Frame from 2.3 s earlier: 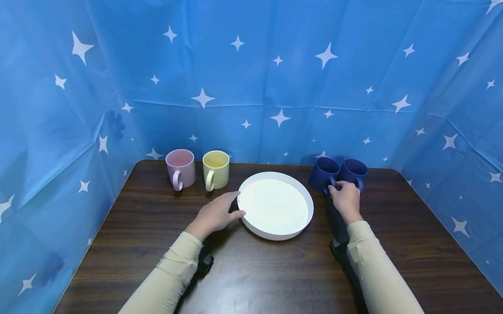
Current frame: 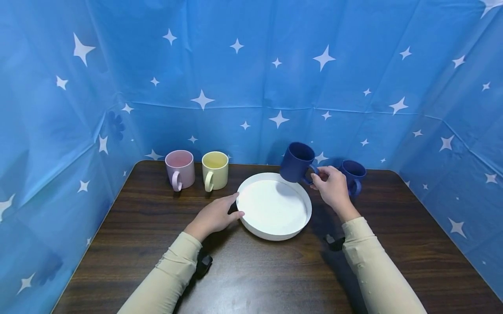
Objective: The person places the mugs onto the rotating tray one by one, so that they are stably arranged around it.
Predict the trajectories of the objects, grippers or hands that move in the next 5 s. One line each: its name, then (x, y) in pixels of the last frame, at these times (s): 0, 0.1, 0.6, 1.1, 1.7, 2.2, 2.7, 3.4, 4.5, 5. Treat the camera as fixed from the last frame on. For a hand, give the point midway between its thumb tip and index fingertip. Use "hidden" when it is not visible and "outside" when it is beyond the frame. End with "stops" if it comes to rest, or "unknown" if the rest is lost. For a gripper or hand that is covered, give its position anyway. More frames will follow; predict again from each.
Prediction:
dark blue mug: (297, 162) (295, 163) (288, 165) (282, 170) (274, 174) (270, 176) stops
right hand: (303, 173) (301, 174) (296, 174) (292, 178) (285, 178) (282, 180) (280, 181) (281, 178) stops

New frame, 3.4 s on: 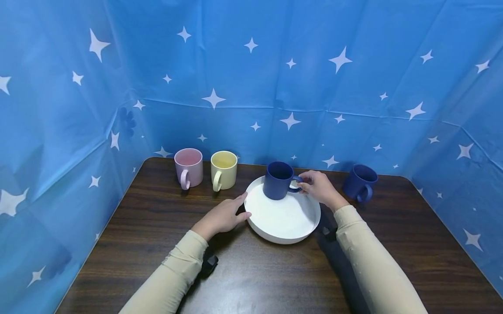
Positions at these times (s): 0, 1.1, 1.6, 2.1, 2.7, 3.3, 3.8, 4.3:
right hand: (290, 181) (293, 179) (293, 180) (293, 181) (293, 180) (293, 179) (316, 176) (353, 181)

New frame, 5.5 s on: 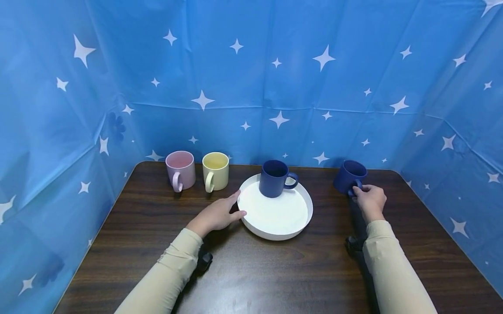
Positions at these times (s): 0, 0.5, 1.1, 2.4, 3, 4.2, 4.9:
dark blue mug: (350, 177) (350, 177) (348, 175) (335, 170) (326, 178) (302, 190) (298, 195)
right hand: (344, 185) (343, 185) (341, 182) (333, 180) (324, 188) (303, 199) (299, 203)

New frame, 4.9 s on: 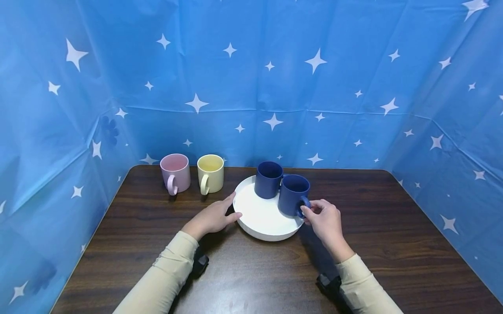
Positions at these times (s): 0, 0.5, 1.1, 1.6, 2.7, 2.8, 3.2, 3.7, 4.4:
right hand: (294, 204) (293, 206) (287, 211) (284, 210) (284, 207) (284, 207) (283, 207) (297, 200) (293, 204)

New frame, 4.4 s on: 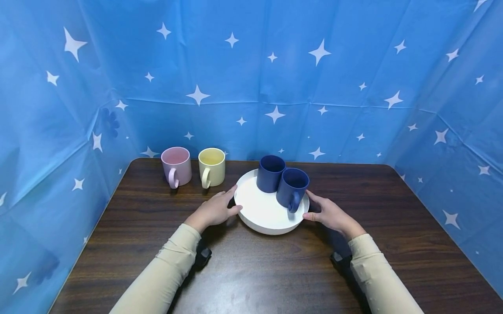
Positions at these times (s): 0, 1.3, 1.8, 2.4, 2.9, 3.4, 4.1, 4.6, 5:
pale yellow mug: (212, 167) (211, 167) (211, 166) (211, 168) (212, 170) (213, 171) (213, 169) (222, 168) (228, 171)
left hand: (235, 192) (206, 180) (207, 178) (205, 176) (202, 177) (200, 177) (200, 174) (204, 172) (210, 174)

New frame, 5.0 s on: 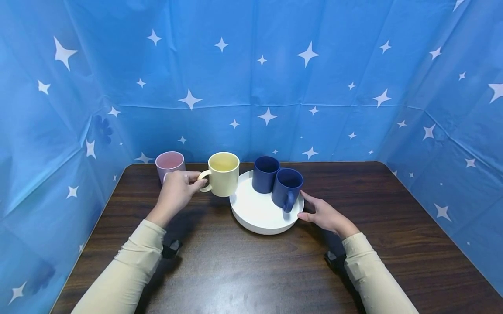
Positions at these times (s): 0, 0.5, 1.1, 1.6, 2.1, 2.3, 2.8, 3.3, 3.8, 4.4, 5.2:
pale yellow mug: (223, 174) (232, 178) (243, 185) (249, 191) (257, 198) (259, 199) (264, 202) (268, 204) (271, 205) stops
left hand: (204, 177) (211, 180) (221, 186) (226, 191) (234, 195) (235, 197) (240, 200) (245, 201) (247, 202) stops

